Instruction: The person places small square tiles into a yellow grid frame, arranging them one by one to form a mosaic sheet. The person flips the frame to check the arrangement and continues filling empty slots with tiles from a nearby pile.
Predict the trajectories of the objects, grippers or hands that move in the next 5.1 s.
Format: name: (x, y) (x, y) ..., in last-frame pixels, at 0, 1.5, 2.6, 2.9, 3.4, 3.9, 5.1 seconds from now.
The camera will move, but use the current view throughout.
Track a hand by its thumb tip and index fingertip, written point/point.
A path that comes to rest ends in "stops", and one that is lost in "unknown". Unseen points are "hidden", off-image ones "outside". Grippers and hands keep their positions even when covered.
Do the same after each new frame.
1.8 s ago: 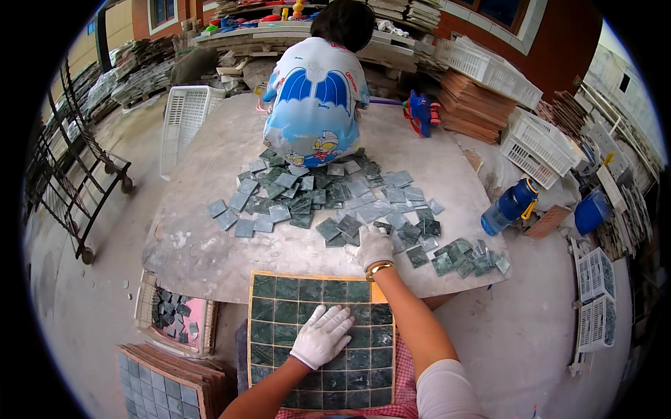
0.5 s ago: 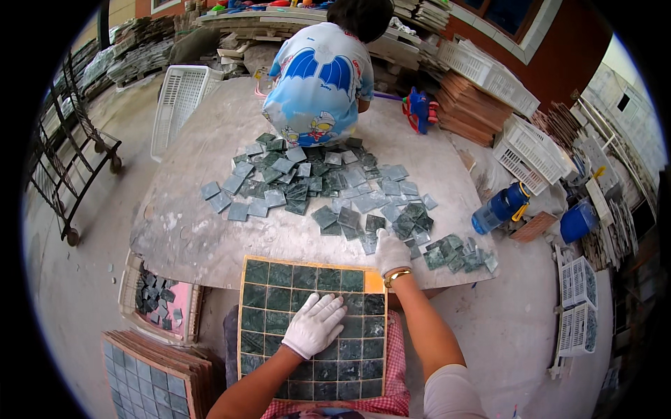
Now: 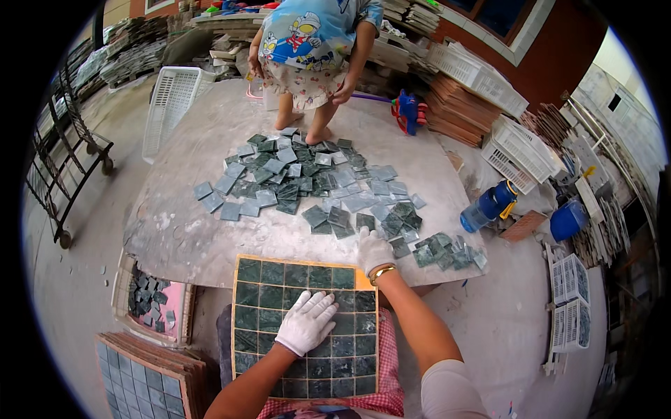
yellow grid frame: (306, 329) (320, 328) (288, 331) (318, 329) (332, 339) (319, 342) (311, 359)
left hand: (333, 324)/(335, 306) (333, 386)/(333, 367) (271, 282)/(261, 252) (264, 340)/(252, 313) (298, 343)/(275, 309) (372, 401)/(388, 376) (221, 362)/(209, 340)
right hand: (361, 242)/(367, 233) (218, 336)/(212, 297) (373, 305)/(391, 287) (267, 364)/(273, 326) (384, 336)/(396, 323) (415, 342)/(416, 333) (307, 399)/(301, 369)

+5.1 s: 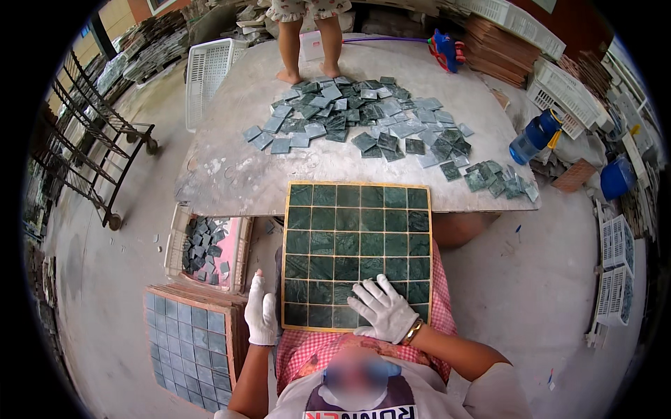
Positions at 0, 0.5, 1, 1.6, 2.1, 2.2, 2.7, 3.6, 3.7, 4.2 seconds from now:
yellow grid frame: (358, 257) (369, 256) (346, 251) (359, 232) (362, 240) (354, 243) (355, 243) (312, 236) (312, 236) hidden
worn orange backing board: hidden hidden hidden hidden hidden hidden (466, 251) (511, 228) (468, 226) (359, 241)
left hand: (270, 294)/(259, 273) (343, 324)/(335, 286) (275, 285)/(257, 267) (293, 267)/(275, 249) (270, 261)/(262, 247) (263, 265)/(255, 251) (268, 262)/(258, 248) (413, 286)/(416, 266) (379, 282)/(382, 277) (294, 278)/(283, 291)
right hand: (356, 335)/(352, 300) (447, 299)/(464, 284) (425, 270)/(439, 252) (435, 244)/(437, 239) (440, 221)/(446, 222) (447, 223)/(459, 227) (446, 256)/(448, 251) (594, 246)/(586, 229) (549, 236)/(543, 228) (421, 222)/(439, 231)

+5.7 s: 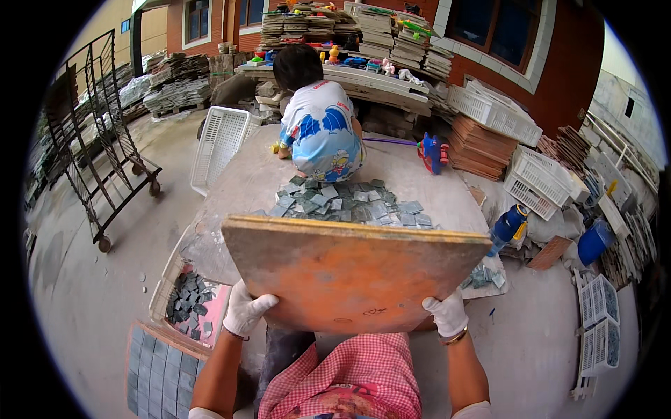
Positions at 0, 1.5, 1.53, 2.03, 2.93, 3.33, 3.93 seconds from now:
yellow grid frame: (354, 227) (340, 327) (339, 326) (343, 329) (346, 215) (342, 226) (342, 226)
worn orange backing board: (351, 281) hidden hidden hidden (341, 339) (341, 340) (333, 336)
left hand: (274, 298)/(275, 280) (300, 291)/(299, 275) (299, 293)/(298, 276) (287, 363)/(279, 339) (297, 232)/(293, 225) (330, 292)/(322, 261) (320, 333)/(321, 305)
right hand: (417, 297)/(418, 284) (387, 296)/(391, 284) (387, 299)/(391, 287) (395, 359)/(399, 341) (391, 248)/(403, 239) (369, 282)/(386, 256) (319, 361)/(328, 323)

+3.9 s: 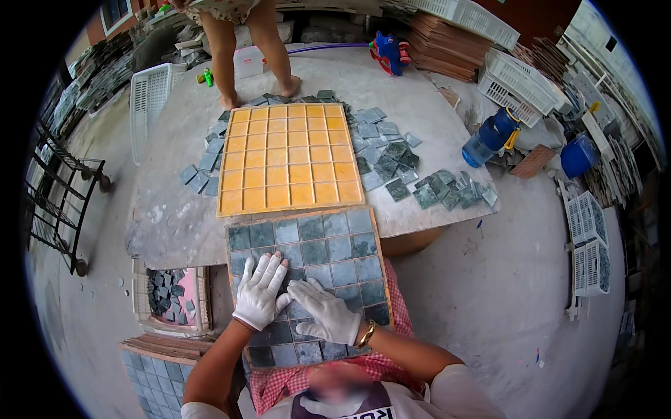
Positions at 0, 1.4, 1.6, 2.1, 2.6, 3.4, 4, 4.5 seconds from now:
worn orange backing board: (309, 288) (317, 283) (322, 283) (324, 278) (211, 354) (194, 394) (190, 400) (187, 395)
left hand: (290, 297)/(282, 262) (271, 356)/(235, 325) (275, 352)/(249, 329) (268, 320)/(256, 301) outside/(199, 413) outside outside outside
right hand: (294, 334)/(294, 285) (355, 221)/(372, 194) (394, 266)/(406, 247) (395, 306)/(397, 293) (233, 331)/(239, 320) (173, 359)/(174, 346) (237, 282)/(227, 292) (328, 205)/(305, 210)

